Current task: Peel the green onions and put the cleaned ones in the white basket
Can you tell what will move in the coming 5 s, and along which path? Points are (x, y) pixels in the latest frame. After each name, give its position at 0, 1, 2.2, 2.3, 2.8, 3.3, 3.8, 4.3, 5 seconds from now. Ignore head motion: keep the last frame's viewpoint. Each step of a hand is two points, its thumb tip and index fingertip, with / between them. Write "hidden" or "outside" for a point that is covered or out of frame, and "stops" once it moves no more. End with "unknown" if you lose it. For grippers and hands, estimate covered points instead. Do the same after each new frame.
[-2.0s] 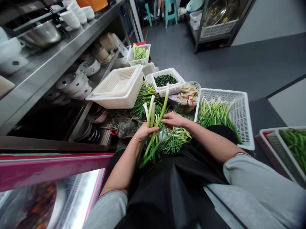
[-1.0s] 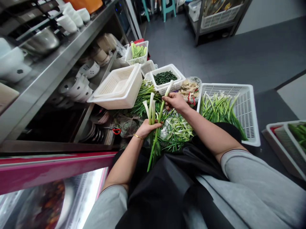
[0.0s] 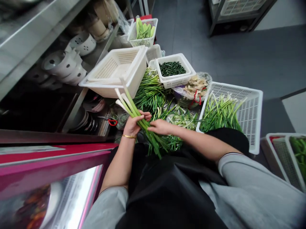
bunch of peeled green onions: (140, 121) (142, 121) (151, 121) (154, 120) (149, 122) (147, 128) (156, 128) (159, 129) (151, 131)
single green onion: hidden (168, 107) (163, 120) (168, 118) (171, 113) (157, 125) (169, 122) (170, 124) (165, 124)
left hand: (143, 118)/(142, 113) (151, 117)/(152, 116) (161, 126)/(160, 123) (164, 124)/(162, 122) (165, 119)/(164, 120) (158, 134)/(155, 133) (166, 134)/(166, 134) (167, 133)/(172, 132) (158, 137)/(166, 133)
right hand: (150, 127)/(152, 126) (172, 102)/(171, 102) (181, 121)/(180, 114) (173, 121)/(172, 115) (166, 105)/(172, 107) (206, 110)/(211, 115) (173, 116)/(174, 115) (176, 122)/(177, 123) (184, 114)/(176, 108)

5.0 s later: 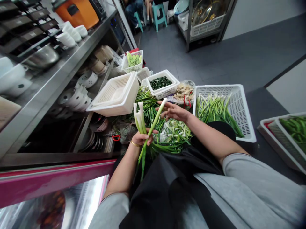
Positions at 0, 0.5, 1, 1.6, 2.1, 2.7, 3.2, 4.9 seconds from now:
bunch of peeled green onions: (143, 133) (147, 132) (147, 127) (134, 125) (134, 122) (150, 129) (143, 131) (147, 132)
single green onion: hidden hidden hidden hidden (150, 108) (151, 117) (144, 120) (159, 117)
left hand: (148, 136)/(157, 133) (154, 133)/(159, 133) (156, 127)/(157, 125) (137, 125)/(141, 122) (138, 120)/(140, 120) (155, 129)/(156, 127) (149, 129)/(149, 129) (154, 132)/(155, 129)
right hand: (164, 115)/(160, 112) (160, 110)/(162, 113) (154, 101)/(151, 97) (163, 113)/(162, 115) unknown

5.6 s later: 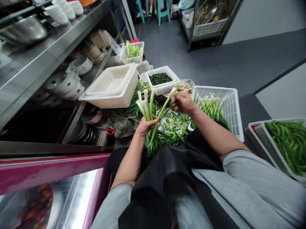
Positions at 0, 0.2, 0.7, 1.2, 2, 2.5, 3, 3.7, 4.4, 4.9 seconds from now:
bunch of peeled green onions: (150, 122) (146, 123) (150, 120) (131, 118) (136, 114) (146, 125) (148, 127) (147, 127) (131, 121) (131, 115)
single green onion: (159, 116) (155, 115) (155, 107) hidden hidden hidden hidden hidden hidden hidden
single green onion: hidden hidden hidden hidden (156, 109) (153, 115) (157, 118) hidden hidden hidden
left hand: (157, 120)/(156, 119) (154, 121)/(153, 119) (157, 118)/(157, 116) (135, 118)/(135, 118) (141, 112)/(140, 113) (153, 124)/(151, 124) (155, 129)/(153, 128) (150, 128)/(153, 124) (135, 122)/(135, 122) (135, 114)/(136, 115)
right hand: (175, 93)/(176, 101) (208, 76)/(202, 84) (150, 102)/(155, 104) (165, 111)/(168, 112) (155, 108)/(156, 109) (166, 106)/(173, 107) (167, 119)/(167, 114) (181, 93)/(180, 103) (155, 88)/(154, 90) (154, 120)/(155, 120)

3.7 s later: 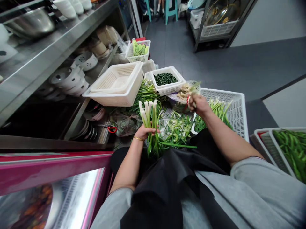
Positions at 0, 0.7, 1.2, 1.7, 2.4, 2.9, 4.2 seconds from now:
bunch of peeled green onions: (152, 129) (136, 121) (135, 115) (153, 121) (157, 125) (152, 127) (149, 126)
single green onion: hidden hidden (159, 123) (162, 110) (163, 113) (161, 119) (149, 118)
left hand: (156, 130)/(158, 126) (140, 123)/(140, 123) (140, 115)/(140, 115) (159, 121)/(157, 119) (165, 124)/(163, 121) (157, 127)/(157, 126) (153, 128)/(153, 123)
right hand: (190, 95)/(188, 106) (162, 88)/(160, 91) (157, 121)/(158, 121) (158, 114)/(160, 114) (164, 116)/(168, 120) (227, 66)/(221, 76) (178, 110)/(180, 111)

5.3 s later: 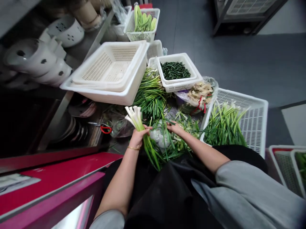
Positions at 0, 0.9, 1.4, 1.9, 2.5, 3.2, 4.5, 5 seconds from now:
bunch of peeled green onions: (142, 132) (161, 162) (152, 163) (167, 159) (140, 161) (111, 142) (162, 155) (144, 150)
single green onion: (169, 132) (180, 147) (171, 151) (179, 150) (140, 145) hidden hidden hidden
single green onion: hidden hidden hidden hidden hidden (149, 131) (181, 145) (152, 147)
left hand: (151, 130)/(148, 128) (172, 165)/(170, 152) (162, 172)/(162, 159) (179, 163)/(173, 150) (149, 164)/(147, 154) (115, 151)/(115, 145) (174, 156)/(169, 151) (155, 151)/(151, 144)
right hand: (167, 130)/(168, 131) (182, 148)/(182, 143) (239, 111)/(234, 119) (178, 147)/(182, 144) unknown

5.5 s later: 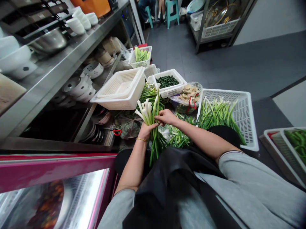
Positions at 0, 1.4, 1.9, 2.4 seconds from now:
bunch of peeled green onions: (151, 125) (156, 123) (194, 64) (220, 113)
left hand: (158, 125)/(156, 122) (162, 124)/(160, 120) (205, 59)/(203, 54) (161, 105)/(161, 103)
right hand: (151, 118)/(157, 121) (141, 101)/(138, 93) (198, 85)/(195, 75) (212, 106)/(218, 107)

